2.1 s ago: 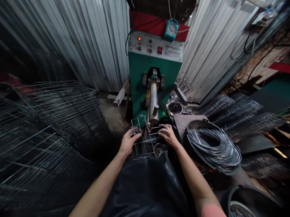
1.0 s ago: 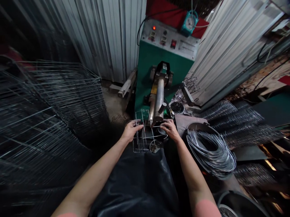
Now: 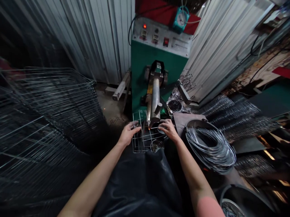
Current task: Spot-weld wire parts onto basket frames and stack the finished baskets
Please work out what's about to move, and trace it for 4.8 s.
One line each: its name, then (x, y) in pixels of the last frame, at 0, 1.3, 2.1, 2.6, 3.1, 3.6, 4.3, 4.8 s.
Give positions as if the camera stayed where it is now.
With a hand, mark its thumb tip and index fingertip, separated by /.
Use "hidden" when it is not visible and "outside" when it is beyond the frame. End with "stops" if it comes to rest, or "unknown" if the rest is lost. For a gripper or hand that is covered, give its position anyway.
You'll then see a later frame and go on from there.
wire basket with hoop handles: (145, 133) (143, 171) (144, 153) (142, 146) (145, 140) stops
left hand: (141, 128)/(139, 123) (119, 166)/(128, 173) (139, 153)/(135, 145) (138, 145)/(134, 138) (142, 136)/(138, 132) (144, 134)/(139, 131) (143, 133)/(139, 131) (144, 135)/(137, 134)
right hand: (158, 127)/(157, 128) (166, 197)/(162, 192) (158, 158)/(156, 157) (157, 135)/(157, 136) (156, 130)/(158, 132) (156, 127)/(158, 129) (157, 128)/(159, 128) (159, 132)/(162, 133)

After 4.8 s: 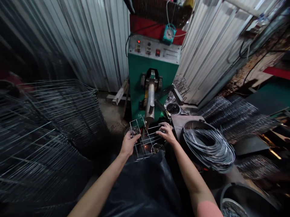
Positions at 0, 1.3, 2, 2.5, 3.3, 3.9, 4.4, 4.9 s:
wire basket with hoop handles: (144, 139) (143, 135) (134, 143) (128, 150) outside outside (141, 196) (140, 195)
left hand: (141, 134)/(135, 134) (139, 128)/(133, 128) (124, 139)/(120, 138) (116, 154)/(111, 154) (89, 168)/(96, 147) (135, 151)/(139, 139) (138, 143)/(141, 138) (139, 136)/(143, 135)
right hand: (156, 132)/(159, 133) (154, 125)/(157, 127) (158, 135)/(159, 123) (162, 138)/(164, 127) (156, 168)/(154, 157) (159, 143)/(155, 136) (153, 141)/(149, 134) (153, 138)/(148, 132)

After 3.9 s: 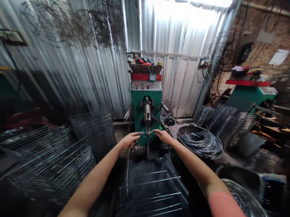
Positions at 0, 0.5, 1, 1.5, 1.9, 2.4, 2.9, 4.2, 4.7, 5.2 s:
wire basket with hoop handles: (150, 181) (150, 177) (150, 177) (152, 171) (152, 172) (153, 170) (156, 165) (151, 165) stops
right hand: (155, 133)/(152, 131) (153, 140)/(150, 137) (154, 138)/(149, 136) (154, 135)/(150, 133) (153, 135)/(150, 134) (152, 135)/(150, 135) (152, 134)/(152, 136) (154, 133)/(155, 136) stops

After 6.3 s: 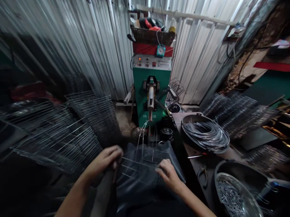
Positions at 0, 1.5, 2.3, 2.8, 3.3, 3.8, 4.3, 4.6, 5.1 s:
wire basket with hoop handles: (141, 163) (149, 140) (146, 128) (146, 127) (146, 125) (141, 144) (142, 145) (142, 143) (141, 140)
left hand: (124, 150)/(124, 157) (150, 146)/(147, 146) (144, 127)/(142, 128) (145, 124)/(144, 125) (146, 123)/(145, 125) (138, 147)/(137, 148) (139, 150)/(138, 152) (139, 148)/(138, 150) (139, 142)/(138, 146)
right hand: (156, 168)/(159, 172) (217, 168)/(221, 170) (226, 188)/(223, 192) (226, 188)/(224, 192) (217, 168)/(216, 170) (174, 154)/(174, 156) (160, 130)/(159, 134) (157, 128)/(157, 134) (155, 126)/(155, 130)

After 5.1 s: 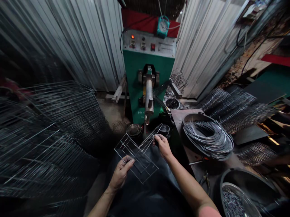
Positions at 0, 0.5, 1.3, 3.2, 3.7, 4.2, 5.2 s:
wire basket with hoop handles: (137, 156) (136, 145) (136, 145) (131, 163) (124, 158) (134, 154) (134, 147)
left hand: (134, 160)/(133, 164) (133, 148)/(132, 151) (135, 148)/(133, 148) (127, 196)/(133, 195) (123, 168)/(117, 160) (128, 156)/(123, 151) (129, 149)/(123, 148)
right hand: (155, 135)/(154, 140) (151, 126)/(151, 130) (153, 154)/(152, 156) unknown

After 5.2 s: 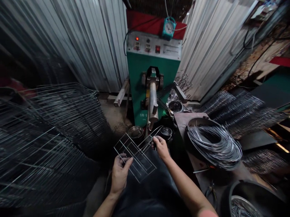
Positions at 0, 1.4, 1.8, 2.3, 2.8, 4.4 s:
wire basket with hoop handles: (136, 155) (136, 152) (136, 149) (136, 149) (133, 148) hidden
left hand: (131, 157)/(125, 155) (131, 152)/(126, 150) (132, 150)/(126, 149) (131, 150)/(125, 149) (129, 148)/(122, 147) unknown
right hand: (154, 137)/(153, 141) (154, 131)/(154, 135) (153, 130)/(154, 134) (156, 127)/(159, 131) (154, 127)/(157, 130) unknown

